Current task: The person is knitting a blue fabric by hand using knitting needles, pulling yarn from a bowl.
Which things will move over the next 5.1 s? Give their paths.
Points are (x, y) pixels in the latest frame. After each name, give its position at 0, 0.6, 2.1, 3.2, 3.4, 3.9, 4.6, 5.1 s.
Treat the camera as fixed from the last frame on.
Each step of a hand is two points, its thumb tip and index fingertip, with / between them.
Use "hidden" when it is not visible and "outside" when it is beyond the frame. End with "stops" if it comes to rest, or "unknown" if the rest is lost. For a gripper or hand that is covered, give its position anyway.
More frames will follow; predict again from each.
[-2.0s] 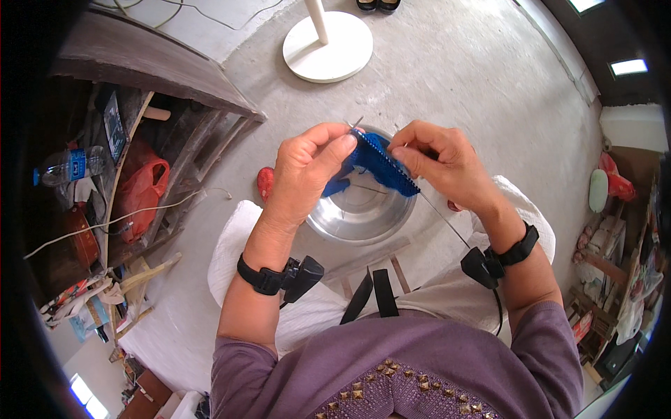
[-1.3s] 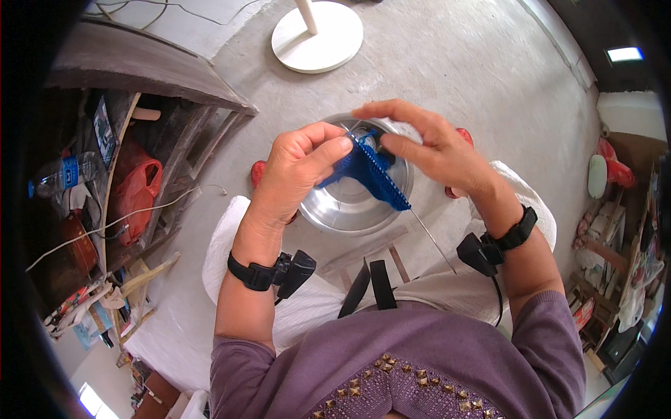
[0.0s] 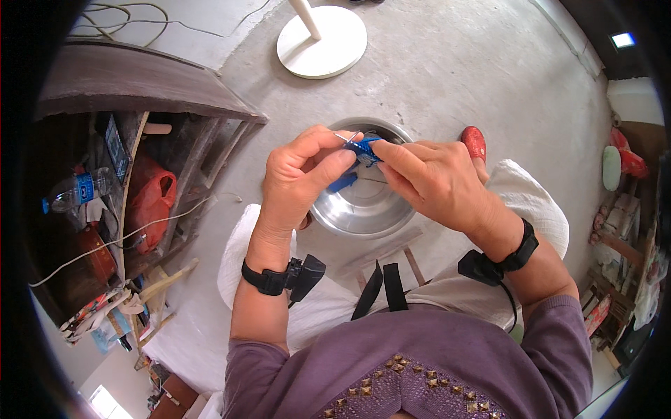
blue knitted fabric: (365, 150) (374, 155) (363, 157) (371, 162) stops
metal knitting needle: (359, 148) (371, 154) (385, 161) (395, 163) (395, 160) (391, 165) (383, 166) (385, 168)
metal knitting needle: (350, 139) (354, 143) (337, 116) (342, 131) (337, 125) (331, 121) (330, 114) (346, 122)
left hand: (349, 154)/(358, 143) (352, 155)/(360, 144) (337, 135)/(341, 125) (339, 145)/(345, 133) (334, 141)/(340, 127) (328, 139)/(334, 124) (326, 133)/(329, 120) (340, 138)/(343, 127)
right hand: (387, 176)/(381, 152) (378, 177)/(371, 127) (377, 172)/(373, 147) (388, 166)/(377, 152) (390, 165)/(379, 153) (388, 173)/(377, 160) (381, 173)/(372, 159) (377, 169)/(373, 148)

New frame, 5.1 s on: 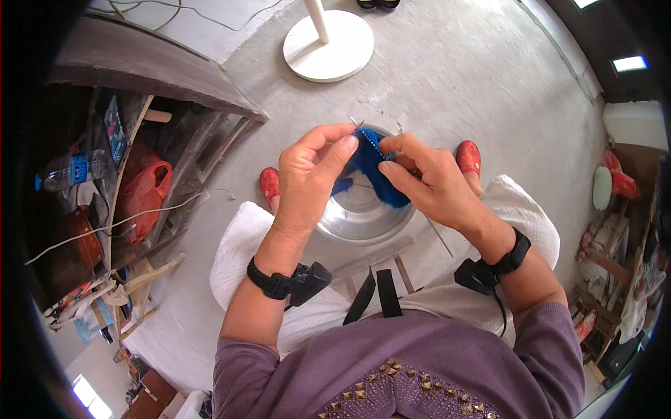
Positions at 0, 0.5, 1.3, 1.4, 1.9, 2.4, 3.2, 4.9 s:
metal knitting needle: (393, 174) (410, 195) (403, 173) (402, 173) (401, 172) (403, 171) (409, 174) (397, 178)
metal knitting needle: (359, 126) (370, 137) (353, 128) (351, 134) (356, 129) hidden hidden (350, 120)
left hand: (352, 141)/(355, 131) (364, 153)/(369, 144) (343, 142)/(350, 136) (344, 144)/(351, 138) (347, 142)/(352, 135) (351, 142)/(355, 134) (351, 141)/(355, 131) (346, 135)/(350, 124)
right hand: (385, 174)/(382, 154) (381, 167)/(388, 122) (397, 174)/(380, 153) (394, 174)/(378, 152) (392, 173)/(381, 157) (394, 167)/(383, 153) (397, 163)/(383, 151) (389, 175)/(381, 164)

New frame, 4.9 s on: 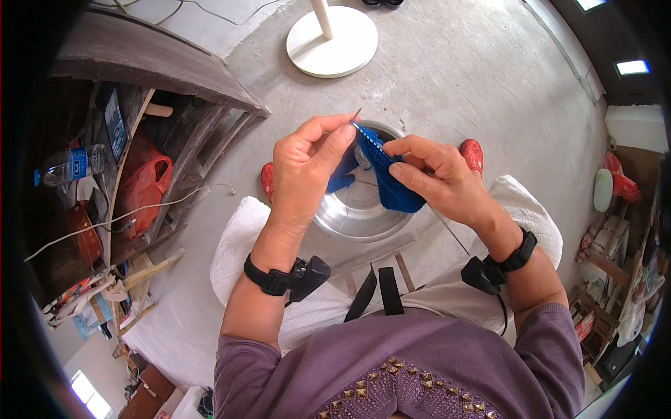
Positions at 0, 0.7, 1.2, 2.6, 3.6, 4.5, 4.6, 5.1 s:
blue knitted fabric: (384, 176) (378, 176) (383, 176) (372, 169) (390, 167) (388, 171) (382, 172) (382, 171)
metal knitting needle: (355, 115) (349, 108) (371, 119) (351, 112) (359, 124) (351, 111) (352, 108) (364, 121)
left hand: (351, 131)/(356, 119) (343, 127)/(351, 118) (359, 134)/(363, 126) (344, 126)/(343, 113) (353, 136)/(362, 128) (348, 128)/(352, 117) (348, 128)/(353, 117) (359, 135)/(362, 128)
right hand: (395, 172)/(386, 160) (387, 170)/(378, 156) (389, 163)/(383, 152) (391, 170)/(378, 146) (404, 162)/(391, 148) (398, 172)/(386, 156) (396, 172)/(386, 157) (388, 167)/(389, 142)

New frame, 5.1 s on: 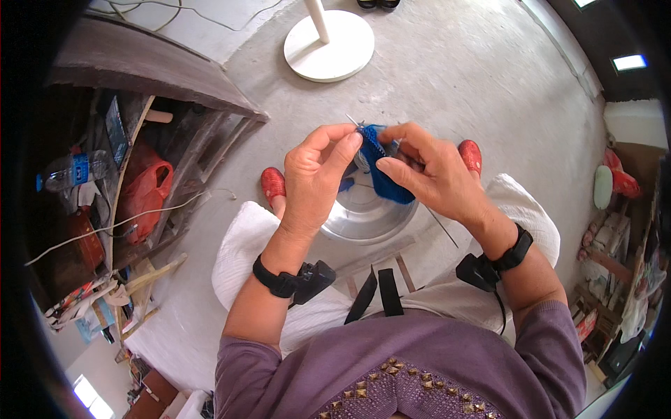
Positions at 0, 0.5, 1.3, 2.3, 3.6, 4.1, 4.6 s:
blue knitted fabric: (380, 173) (382, 177) (373, 170) (391, 180) (383, 173) stops
metal knitting needle: (401, 178) (393, 201) (404, 170) (411, 166) (403, 168) (399, 169) (398, 170)
metal knitting needle: (361, 125) (358, 121) (354, 116) hidden hidden (342, 115) (343, 113)
left hand: (357, 138)/(360, 131) (369, 147)/(374, 142) (351, 127)/(353, 120) (355, 151)/(361, 148) (346, 140)/(353, 135) (336, 132)/(347, 122) (337, 128)/(345, 117)
right hand: (386, 169)/(386, 145) (375, 171)/(386, 121) (393, 163)/(384, 143) (413, 173)/(400, 161) (393, 163)/(382, 153) (393, 168)/(382, 156) (389, 167)/(379, 155)

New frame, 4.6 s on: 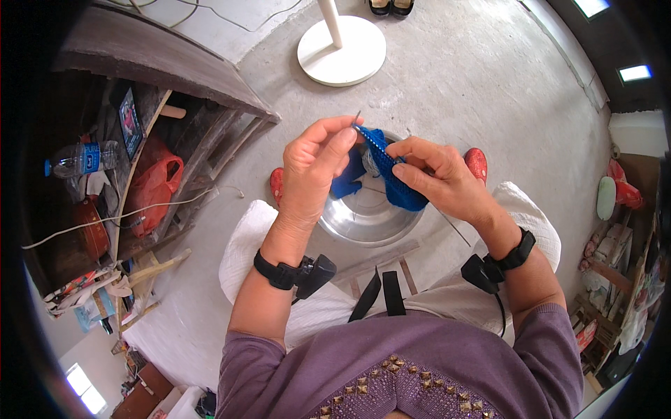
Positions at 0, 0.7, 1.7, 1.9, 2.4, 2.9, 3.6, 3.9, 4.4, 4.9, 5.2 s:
blue knitted fabric: (390, 176) (383, 175) (394, 190) (384, 180) (372, 163) (376, 171) (404, 186) (387, 177) (365, 184) (377, 158) (380, 161)
metal knitting needle: (406, 174) (400, 174) (403, 204) (392, 205) (383, 173) (393, 173) (413, 171) (408, 181) (373, 165) (385, 142) (387, 142)
metal knitting needle: (356, 117) (350, 113) (388, 142) (383, 138) (369, 127) (355, 116) (378, 143) (369, 136) (356, 126) (355, 124) (363, 126)
left hand: (350, 132)/(358, 121) (347, 131)/(355, 118) (383, 151)/(387, 145) (375, 148)/(380, 142) (359, 135)/(364, 132) (350, 130)/(351, 122) (365, 152)/(375, 149) (365, 138)/(370, 132) (369, 138)/(369, 145) (366, 137)/(366, 136) (372, 142)/(374, 138)
right hand: (398, 171)/(389, 159) (392, 170)/(384, 160) (374, 176)/(385, 125) (380, 165)/(392, 123) (376, 177)/(385, 148) (389, 173)/(380, 150) (404, 173)/(390, 164) (393, 161)/(389, 152) (377, 166)/(376, 159) (402, 146)/(406, 149) (409, 143)/(413, 144)

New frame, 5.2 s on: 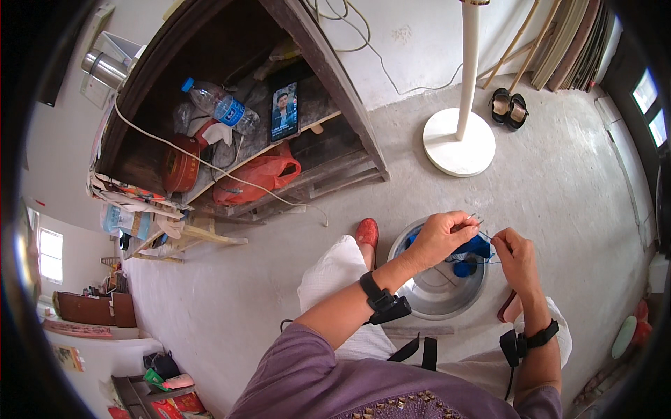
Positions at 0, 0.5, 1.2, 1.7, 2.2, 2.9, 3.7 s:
blue knitted fabric: (473, 246) (475, 263) (483, 258) (474, 266) (466, 264) (463, 266) (436, 308)
metal knitting needle: (473, 217) (477, 224) (481, 234) hidden hidden hidden hidden
left hand: (475, 230)/(476, 228) (481, 244)/(482, 243) (484, 248)/(479, 248) (483, 248)/(481, 244) (484, 244)/(482, 245) (487, 242)/(495, 230) (495, 296)/(503, 291)
right hand: (496, 240)/(498, 243) (492, 239)/(488, 236) (498, 239)/(497, 239) (505, 233)/(503, 235) (497, 237)/(496, 239) (503, 230)/(499, 240) (490, 269)/(472, 255)

